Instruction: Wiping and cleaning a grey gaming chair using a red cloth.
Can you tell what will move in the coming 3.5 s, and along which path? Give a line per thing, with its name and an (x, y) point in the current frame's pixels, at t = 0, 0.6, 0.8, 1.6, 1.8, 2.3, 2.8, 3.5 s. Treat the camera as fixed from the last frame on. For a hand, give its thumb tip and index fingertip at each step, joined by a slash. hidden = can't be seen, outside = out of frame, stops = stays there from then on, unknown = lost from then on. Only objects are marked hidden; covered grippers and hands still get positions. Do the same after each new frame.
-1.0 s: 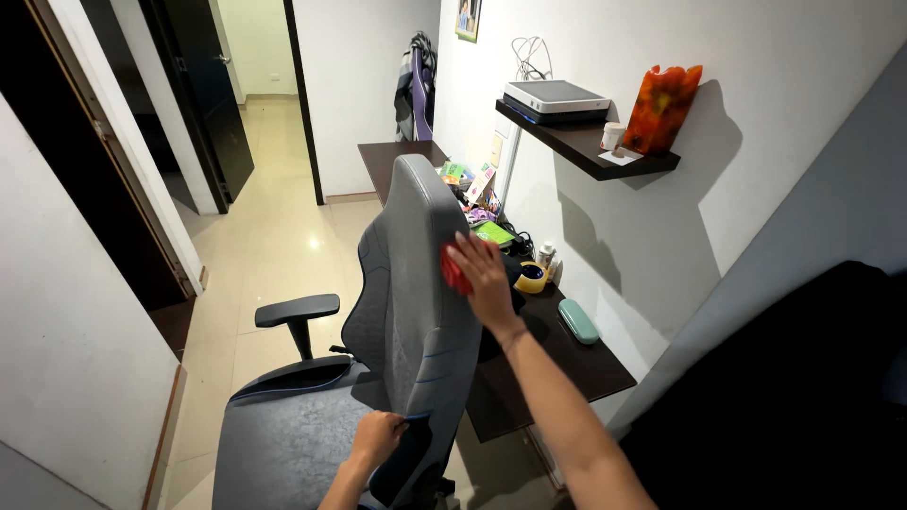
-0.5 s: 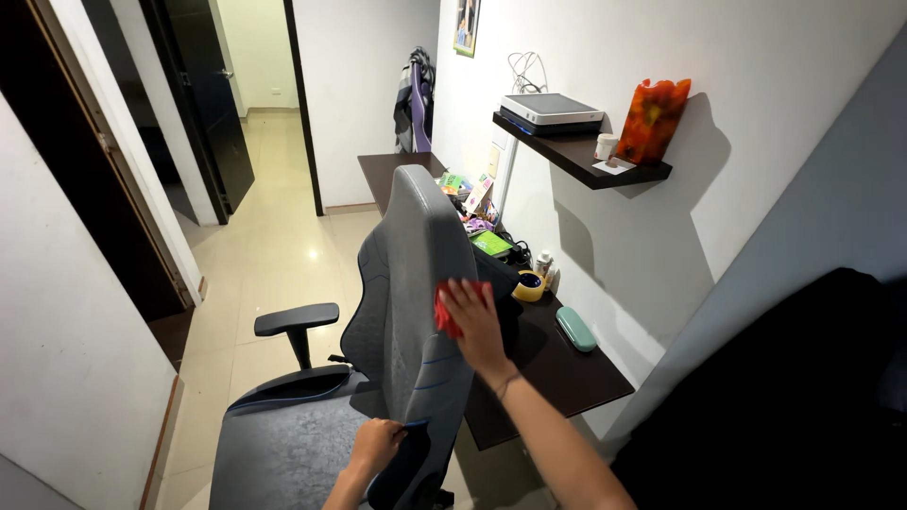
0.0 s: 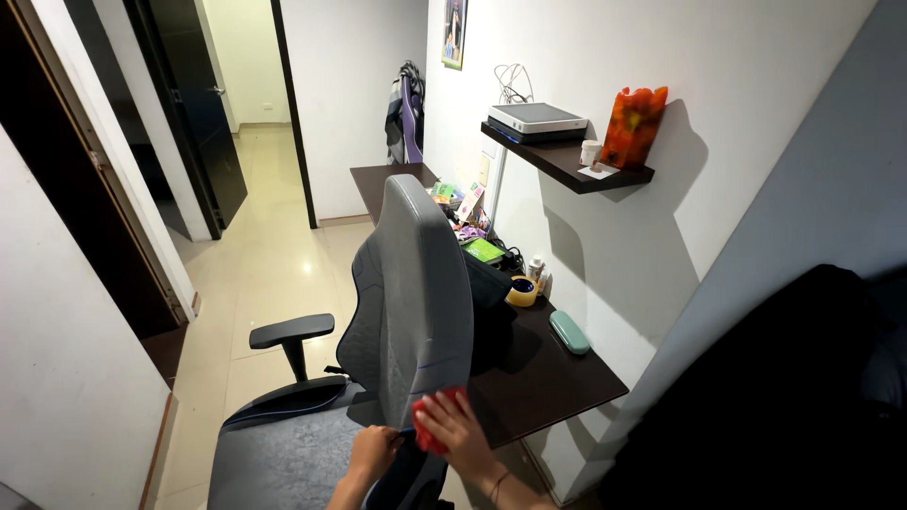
red cloth: (432, 424) (434, 263) (430, 262) (450, 404) (450, 419) (452, 427) (454, 440) outside
grey gaming chair: (383, 368) (392, 365) (390, 364) (378, 371) (382, 351) (381, 344) (387, 345) (367, 377)
left hand: (398, 441)/(397, 441) (402, 442)/(400, 440) (402, 441)/(399, 440) (395, 461)/(398, 458) (390, 462)/(389, 460) (400, 453)/(400, 451) (409, 448)/(407, 443) (364, 501)/(375, 485)
right hand: (428, 439)/(416, 413) (440, 274)/(423, 245) (438, 276)/(420, 244) (447, 419)/(441, 391) (444, 432)/(442, 406) (450, 441)/(453, 404) (453, 462)/(458, 411) outside

